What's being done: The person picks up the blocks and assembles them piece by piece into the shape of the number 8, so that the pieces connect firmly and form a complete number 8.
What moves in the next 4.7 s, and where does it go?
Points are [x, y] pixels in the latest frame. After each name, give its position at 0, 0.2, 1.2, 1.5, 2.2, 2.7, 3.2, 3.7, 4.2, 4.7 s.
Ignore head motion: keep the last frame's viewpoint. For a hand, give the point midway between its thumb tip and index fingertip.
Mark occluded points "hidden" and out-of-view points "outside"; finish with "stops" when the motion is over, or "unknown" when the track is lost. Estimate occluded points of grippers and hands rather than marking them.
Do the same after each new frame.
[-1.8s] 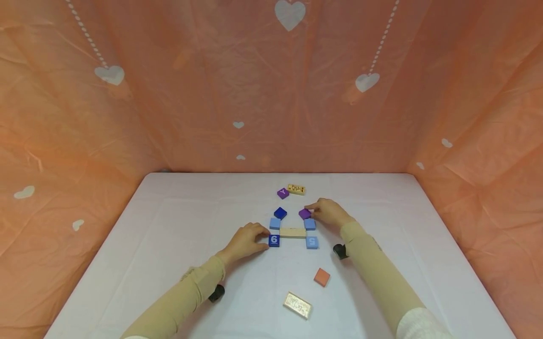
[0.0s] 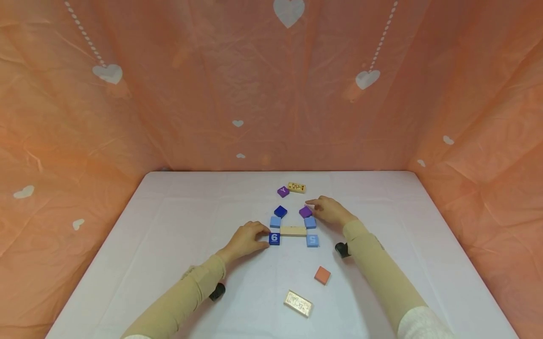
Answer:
wooden rectangular block with dark printed picture: [297, 187] [297, 187] [296, 187] [297, 188] [300, 195] [294, 200] [292, 203] stops
right hand: [306, 209] [306, 208] [300, 193] [301, 194] [308, 202] [301, 205] [299, 209] stops

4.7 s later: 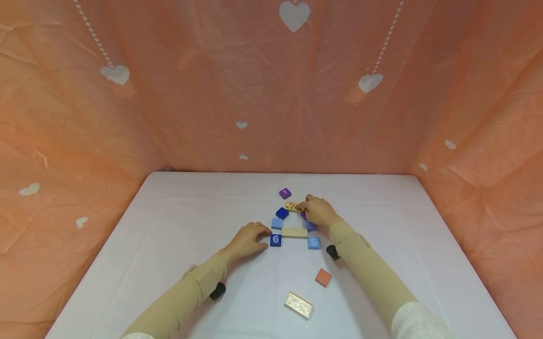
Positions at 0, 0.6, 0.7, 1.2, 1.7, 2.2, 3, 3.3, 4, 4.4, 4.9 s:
purple square block with white Y: [285, 193] [285, 193] [285, 193] [286, 193] [285, 193] [276, 198] [263, 214] [260, 222] [260, 241] [265, 249] [271, 253]
left hand: [266, 240] [266, 210] [268, 206] [274, 197] [275, 196] [266, 201] [251, 217] [248, 226] [250, 245] [257, 255] [264, 259]

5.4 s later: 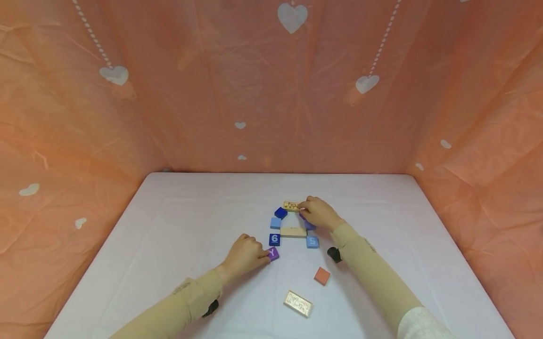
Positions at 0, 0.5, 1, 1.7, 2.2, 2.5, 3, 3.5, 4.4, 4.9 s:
orange square block: [322, 276] [322, 276] [322, 276] [322, 276] [322, 276] [322, 276] [322, 276] [322, 276] [320, 272] [316, 264]
right hand: [295, 211] [296, 212] [297, 212] [297, 213] [299, 217] [304, 222] [310, 243] [316, 266] [317, 273] [312, 263]

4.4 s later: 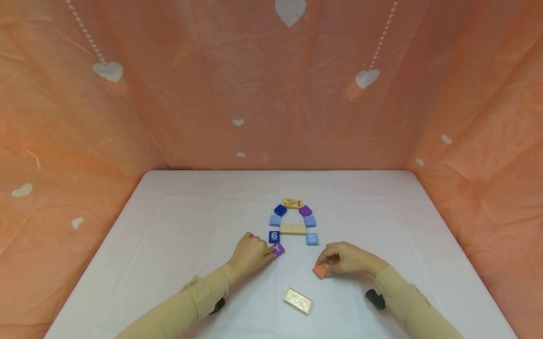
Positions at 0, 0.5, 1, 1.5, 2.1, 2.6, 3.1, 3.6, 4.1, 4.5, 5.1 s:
orange square block: [320, 270] [315, 262] [311, 258] [310, 255] stops
right hand: [317, 271] [312, 261] [309, 257] [308, 253] [308, 252] [309, 254] [311, 254] [311, 254] [311, 253] [307, 256] [295, 281]

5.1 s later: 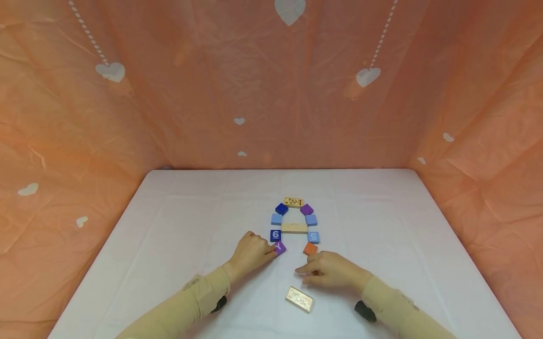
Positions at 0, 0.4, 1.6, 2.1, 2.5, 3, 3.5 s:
pale wooden rectangular block with faint print: [300, 299] [299, 299] [296, 271] [294, 262] stops
right hand: [296, 279] [292, 296] [291, 272] [289, 264] [289, 261] [290, 260] [293, 244]

